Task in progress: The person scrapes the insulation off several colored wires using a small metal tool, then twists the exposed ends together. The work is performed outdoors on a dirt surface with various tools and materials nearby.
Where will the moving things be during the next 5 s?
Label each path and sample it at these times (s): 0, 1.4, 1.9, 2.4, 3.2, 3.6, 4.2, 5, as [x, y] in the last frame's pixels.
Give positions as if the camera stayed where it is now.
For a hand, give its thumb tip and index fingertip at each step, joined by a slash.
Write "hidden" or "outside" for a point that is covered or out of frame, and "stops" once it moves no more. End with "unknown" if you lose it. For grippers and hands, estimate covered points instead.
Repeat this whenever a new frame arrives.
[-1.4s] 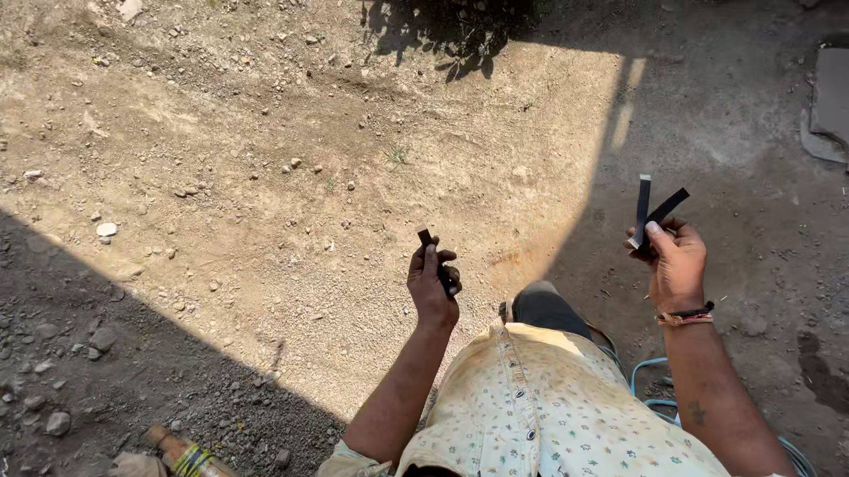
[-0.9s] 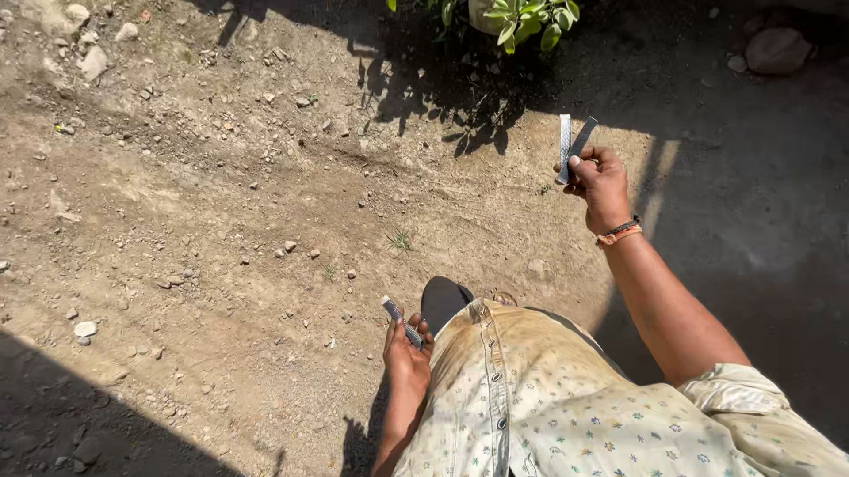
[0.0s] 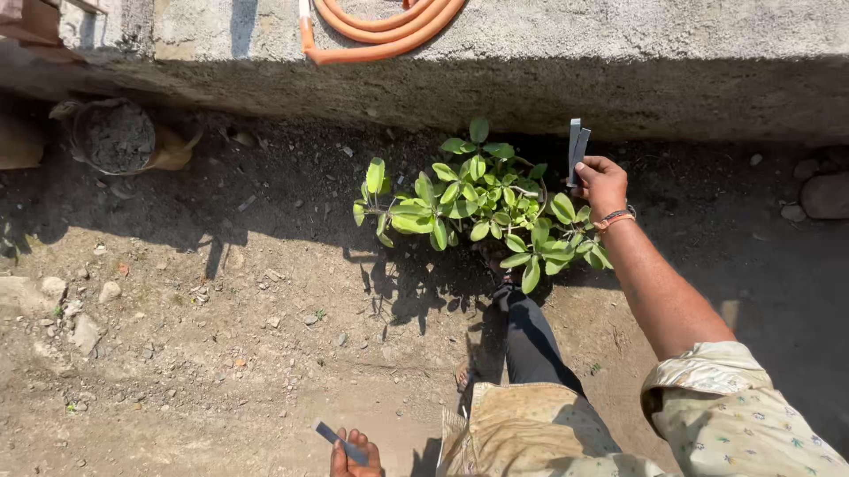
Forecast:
pair of black tape strips: [577, 148] hidden outside outside outside hidden hidden hidden
single black tape strip: [341, 444] hidden hidden hidden [402, 317] [434, 239] outside outside

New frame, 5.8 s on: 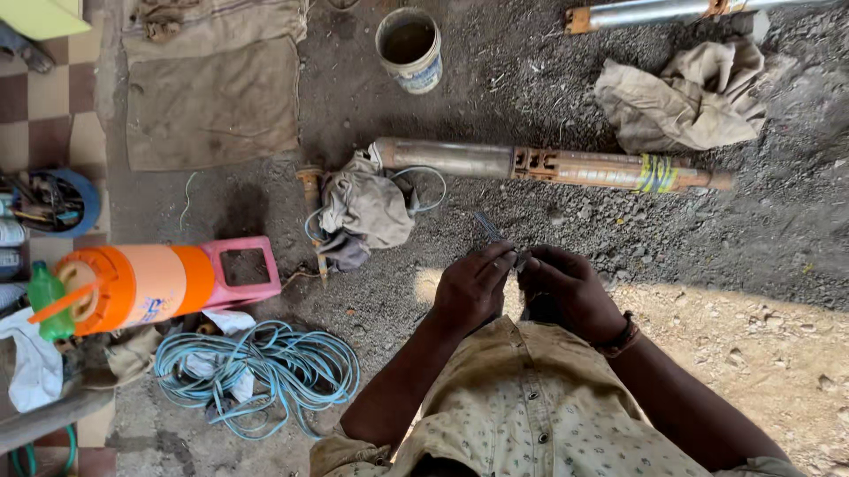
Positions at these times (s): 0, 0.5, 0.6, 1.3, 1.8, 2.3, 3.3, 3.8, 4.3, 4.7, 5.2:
single black tape strip: [496, 236] outside outside outside outside outside outside outside outside outside outside
left hand: [504, 273]/[509, 258] [518, 21]/outside outside outside outside outside outside outside outside outside outside
right hand: [535, 266]/[522, 263] [535, 10]/[527, 22] outside outside outside outside outside outside outside outside outside

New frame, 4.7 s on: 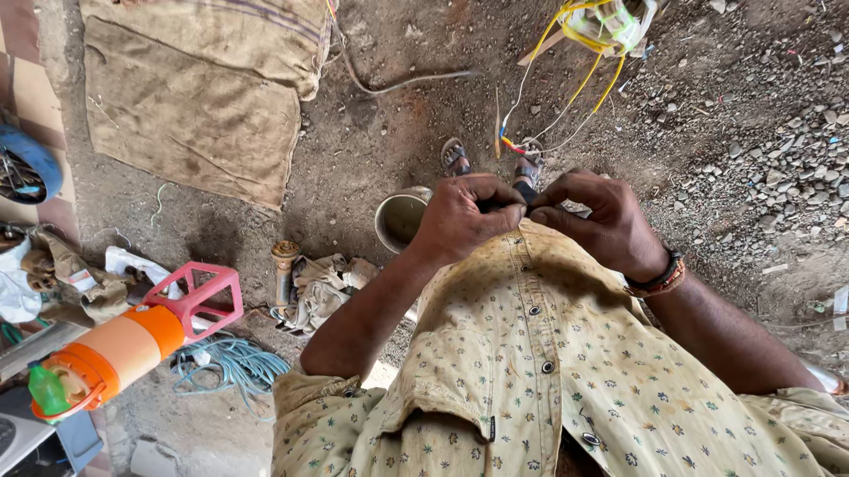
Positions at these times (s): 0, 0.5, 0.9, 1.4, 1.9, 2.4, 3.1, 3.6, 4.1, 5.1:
single black tape strip: [527, 197] [556, 191] [545, 199] [524, 88] hidden hidden [543, 100] [542, 115] [546, 120] [561, 131]
cable with red, yellow and blue wires: [511, 143] [511, 143] [515, 172] [515, 153] [518, 152] [525, 132] [528, 153] [532, 154] [533, 154] [540, 150]
left hand: [517, 212]/[519, 206] [502, 139]/[496, 123] [514, 134]/[517, 131] [508, 137]/[491, 147] [493, 129]/[488, 125] [504, 109]/[504, 107] [498, 128]/[483, 122] [507, 131]/[487, 117] [509, 133]/[495, 116] [497, 126]/[491, 117]
right hand: [535, 219]/[534, 207] [559, 198]/[557, 191] [552, 198]/[547, 192] [528, 70]/[526, 72] outside [547, 185]/[545, 180] [510, 95]/[505, 97] [508, 108]/[502, 104] [513, 110]/[503, 103] [544, 138]/[536, 132]

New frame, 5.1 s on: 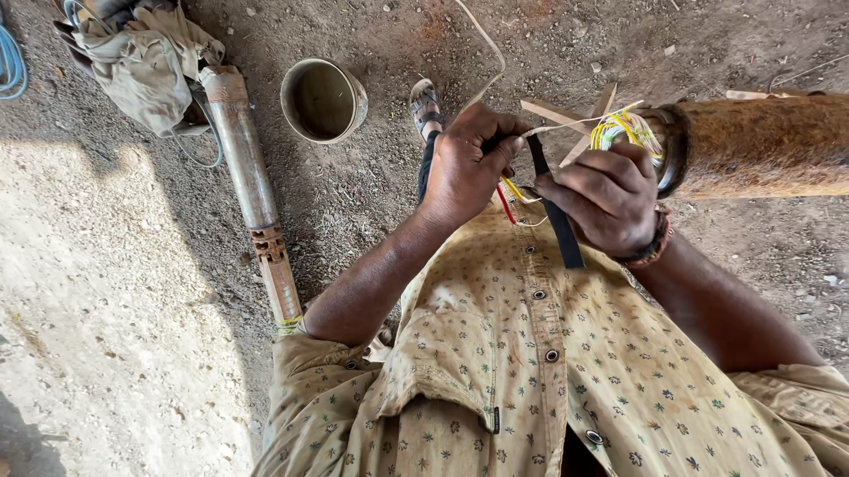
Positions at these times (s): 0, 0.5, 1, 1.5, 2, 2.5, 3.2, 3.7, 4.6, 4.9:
single black tape strip: [554, 203] [566, 84] [542, 60] [564, 151] [595, 122] [541, 102] [591, 135] [568, 162] [536, 108] [549, 193]
cable with red, yellow and blue wires: [509, 189] [534, 195] [534, 198] [527, 190] [546, 191] [547, 201] [556, 194] [541, 200] [546, 210] [541, 205]
left hand: [518, 141]/[523, 130] [553, 149]/[555, 131] [550, 140]/[553, 126] [530, 166]/[548, 150] [555, 163]/[565, 151] [562, 162]/[564, 143] [560, 170]/[567, 154] [557, 177]/[561, 162] [556, 182]/[558, 164] [537, 188]/[553, 172]
right hand: [538, 192]/[541, 183] [543, 70]/[562, 72] [563, 87]/[562, 46] [574, 120]/[555, 117] [566, 117]/[557, 113] [575, 118]/[560, 96] [564, 123]/[557, 120] [577, 145]/[553, 95] [567, 136]/[564, 129] [565, 160]/[528, 138]

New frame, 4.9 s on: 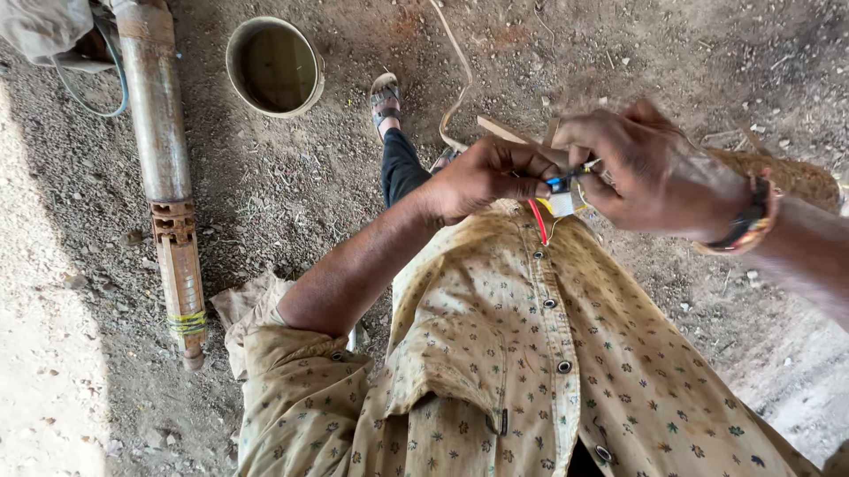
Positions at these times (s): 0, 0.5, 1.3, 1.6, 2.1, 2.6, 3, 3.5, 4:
single black tape strip: [561, 196] [540, 111] [572, 166] [577, 100] [591, 147] [603, 235] [589, 134] [580, 197] [649, 200]
cable with red, yellow and blue wires: [543, 208] [557, 203] [553, 197] [577, 186] [569, 181] [563, 204] [569, 214] [553, 217] [569, 218]
left hand: [544, 190]/[557, 179] [561, 180]/[563, 165] [550, 173]/[565, 163] [570, 163]/[578, 152] [572, 154]/[578, 143] [563, 179]/[569, 174] [581, 179]/[569, 171] [559, 197]/[565, 188] [578, 198]/[589, 191]
right hand: [577, 167]/[557, 137] [568, 137]/[561, 132] [577, 165]/[562, 165] [592, 110]/[586, 112] [605, 144]/[594, 92] [593, 179]/[601, 172] [565, 143]/[574, 128] [591, 168]/[580, 147] [616, 170]/[626, 163]

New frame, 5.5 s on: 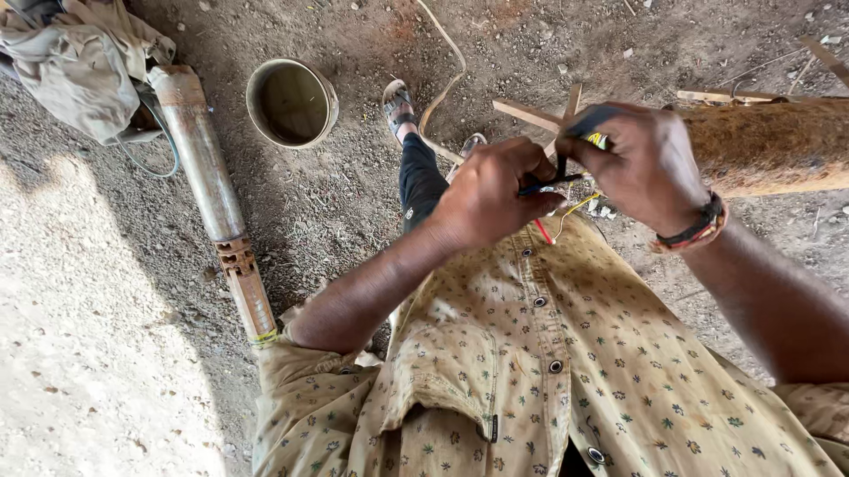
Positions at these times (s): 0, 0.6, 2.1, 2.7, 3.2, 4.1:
single black tape strip: [570, 135] [551, 212] [592, 250] [570, 128] [546, 193] [531, 157]
cable with red, yellow and blue wires: [544, 221] [529, 222] [530, 210] [545, 222] [521, 221] [528, 225]
left hand: [557, 190]/[549, 174] [534, 198]/[544, 188] [545, 185]/[553, 177] [556, 178]/[561, 167] [539, 198]/[553, 189] [546, 191]/[546, 182]
right hand: [568, 135]/[573, 133] [567, 173]/[560, 149] [564, 206]/[567, 199] [562, 148]/[570, 127] [552, 200]/[550, 191] [567, 167]/[566, 125]

